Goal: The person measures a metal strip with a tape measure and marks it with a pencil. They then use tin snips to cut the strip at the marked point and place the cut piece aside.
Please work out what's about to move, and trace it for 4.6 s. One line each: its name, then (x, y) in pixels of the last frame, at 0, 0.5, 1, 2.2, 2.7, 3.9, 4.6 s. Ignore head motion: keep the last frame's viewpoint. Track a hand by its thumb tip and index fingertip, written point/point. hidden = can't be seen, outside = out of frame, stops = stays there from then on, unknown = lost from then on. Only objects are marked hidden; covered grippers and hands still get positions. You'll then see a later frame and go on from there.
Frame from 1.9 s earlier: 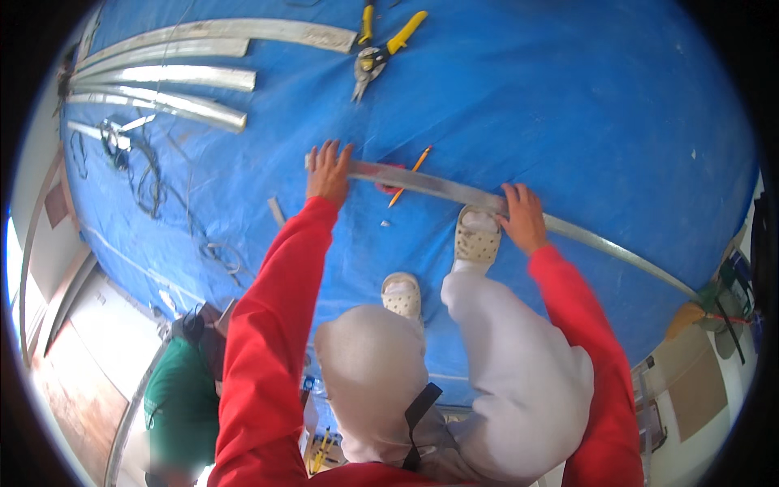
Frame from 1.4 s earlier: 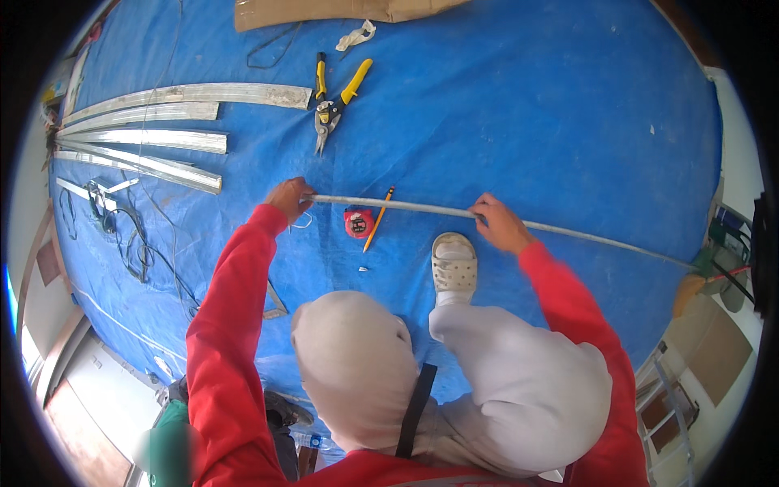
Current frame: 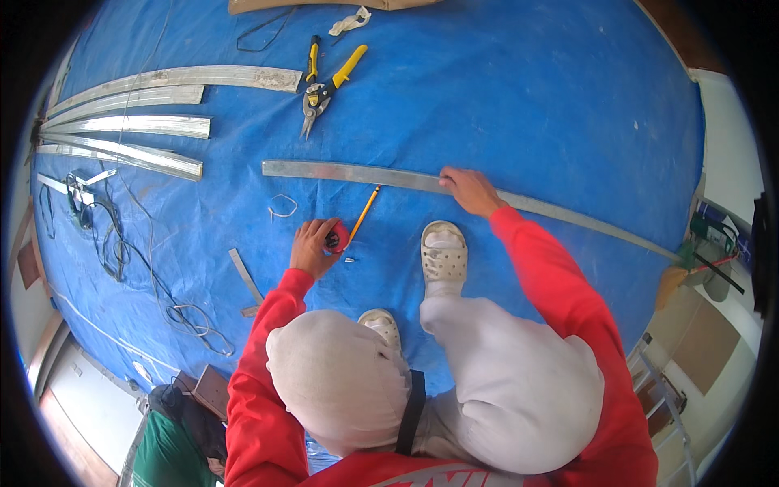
long metal strip: (506, 198) (459, 185) stops
red tape measure: (336, 237) (346, 243) (370, 235) (392, 253) (465, 231) (449, 198) (489, 194)
left hand: (339, 252)/(338, 220) (363, 252)/(343, 226) (376, 231)/(368, 222) (341, 238)/(344, 242) (267, 200)/(268, 195) (326, 194)/(298, 163) (339, 174)/(298, 161)
right hand: (441, 183)/(444, 174) (422, 195)/(425, 164) (368, 262)/(358, 223) (391, 269)/(381, 239) (461, 245)/(455, 219) (444, 213)/(442, 186) (478, 198)/(481, 185)

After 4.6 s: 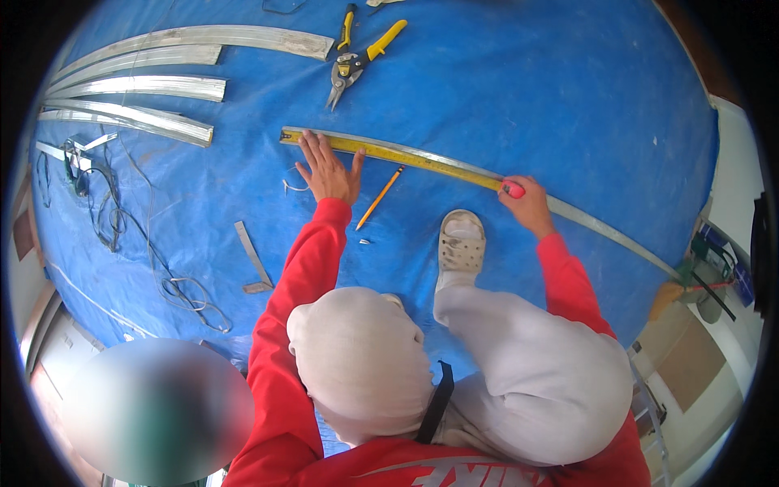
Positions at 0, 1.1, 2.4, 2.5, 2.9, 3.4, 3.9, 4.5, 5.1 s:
red tape measure: (514, 189) (502, 181) stops
yellow pencil: (380, 197) (380, 197) (346, 184) (347, 183) (350, 180) (356, 186) (356, 188) (357, 177) (455, 161)
left hand: (362, 150)/(319, 133) (368, 150)/(319, 135) (359, 183)/(353, 180) (362, 179)/(354, 176) (366, 172)/(354, 173) (372, 175)/(358, 179) (372, 175)/(361, 179) (376, 180)/(376, 174) (463, 183)/(452, 173)
right hand: (501, 191)/(506, 178) (492, 179)/(508, 180) stops

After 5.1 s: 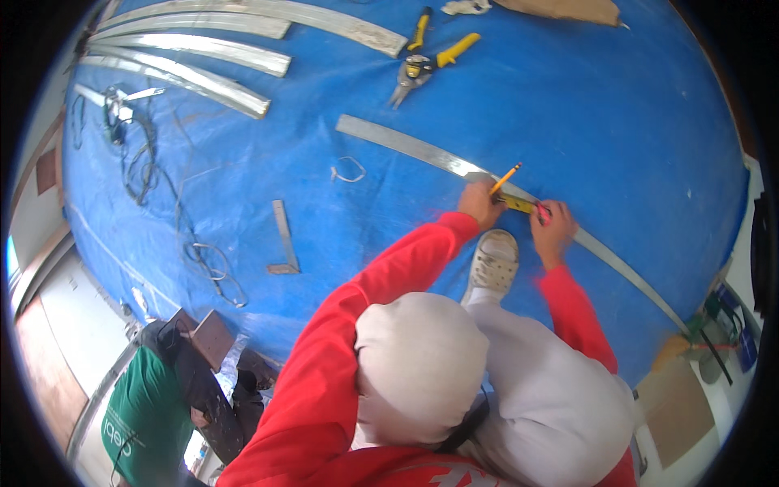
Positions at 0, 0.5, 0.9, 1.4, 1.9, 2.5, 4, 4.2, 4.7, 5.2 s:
yellow pencil: (503, 181) (323, 122) (328, 114) (358, 134) (392, 164) (397, 177) stops
left hand: (506, 204)/(497, 192) (350, 130)/(345, 121) (342, 123)/(336, 115) (367, 153)/(371, 148) (408, 168)/(405, 163) (419, 169)/(403, 171) (425, 171)/(409, 176) stops

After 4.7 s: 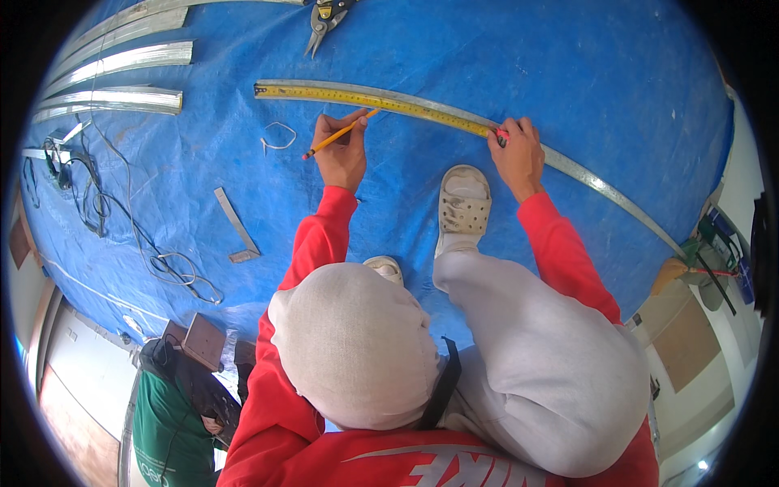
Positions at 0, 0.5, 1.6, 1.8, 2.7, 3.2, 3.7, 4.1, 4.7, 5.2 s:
red tape measure: (502, 136) (501, 136) (502, 136) (501, 136) (501, 136) (502, 135) (501, 136) (501, 136) (502, 134) (516, 122)
yellow pencil: (340, 134) (338, 133) (341, 133) (343, 133) (341, 136) (342, 134) (342, 133) (335, 160) (338, 158) (356, 138)
left hand: (363, 115)/(346, 125) (362, 115)/(345, 125) (364, 116)/(348, 127) (362, 119)/(348, 129) (362, 117)/(347, 128) (363, 116)/(348, 127) (363, 116)/(350, 127) (359, 143)/(344, 149) (358, 159)/(344, 152) (371, 149)/(364, 125)
right hand: (492, 133)/(503, 132) (492, 133)/(504, 132) (492, 132)/(503, 132) (492, 132)/(504, 131) (492, 131)/(504, 131) (492, 131)/(504, 131) (492, 131)/(504, 131) (492, 132)/(503, 132) (495, 127)/(495, 123) (508, 113)/(508, 110)

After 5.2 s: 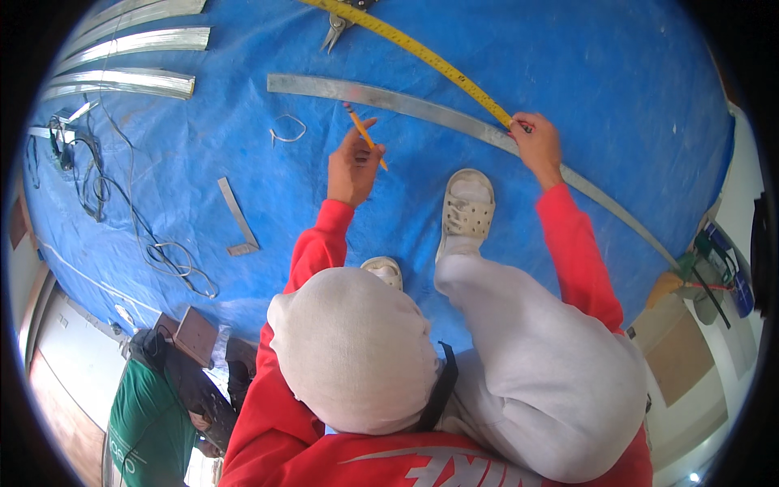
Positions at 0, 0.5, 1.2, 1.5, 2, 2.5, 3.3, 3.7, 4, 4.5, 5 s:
red tape measure: (522, 129) (573, 167) (551, 120) stops
yellow pencil: (365, 135) (333, 158) (369, 132) (407, 157) (487, 90) (487, 89) (487, 91) (487, 92) (487, 93) (459, 113) (440, 118)
metal try square: (241, 219) (241, 219) (241, 219) (241, 219) (246, 210) (377, 124) stops
left hand: (379, 147)/(373, 123) (350, 162)/(343, 146) (396, 160)/(390, 148) (298, 175)/(285, 169) (251, 207)/(241, 206) (385, 124)/(379, 86) (389, 125)/(383, 84) stops
right hand: (514, 120)/(515, 118) (570, 139)/(586, 133) (424, 164)/(422, 145) (403, 180)/(406, 174) (458, 101)/(463, 106) (455, 101)/(461, 107) (454, 101)/(460, 109) (454, 101)/(459, 109) (453, 102)/(460, 110) (426, 102)/(425, 96) (411, 105)/(409, 95)

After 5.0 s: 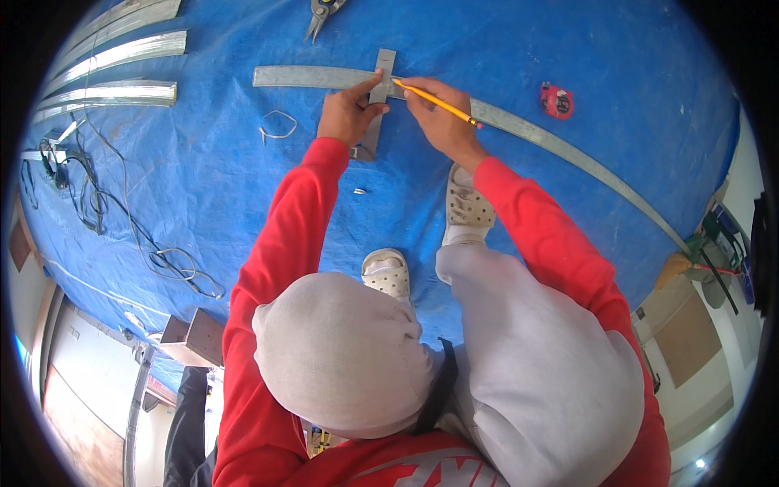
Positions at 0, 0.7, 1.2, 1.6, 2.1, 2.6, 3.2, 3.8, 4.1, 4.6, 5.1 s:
yellow pencil: (438, 103) (437, 108) (435, 108) (434, 106) (434, 105) (432, 108) (435, 108) (429, 112) (424, 127) (456, 126) (446, 114)
metal try square: (375, 114) (375, 113) (375, 115) (374, 114) (376, 115) (375, 116) (375, 117) (376, 120) (374, 119) (367, 117) (362, 126)
left hand: (387, 110)/(380, 72) (386, 110)/(380, 71) (386, 109)/(380, 72) (386, 109)/(381, 72) (386, 109)/(380, 72) (386, 109)/(381, 71) (385, 109)/(382, 71) (385, 112)/(380, 74) (385, 113)/(380, 74) (378, 113)/(366, 75) (377, 123)/(360, 83)
right hand: (406, 91)/(403, 80) (409, 93)/(405, 83) (408, 93)/(405, 82) (406, 93)/(402, 82) (407, 90)/(403, 81) (405, 95)/(401, 83) (409, 96)/(402, 84) (404, 97)/(397, 85) (402, 114)/(396, 105) (429, 108)/(423, 95) (428, 100)/(434, 93)

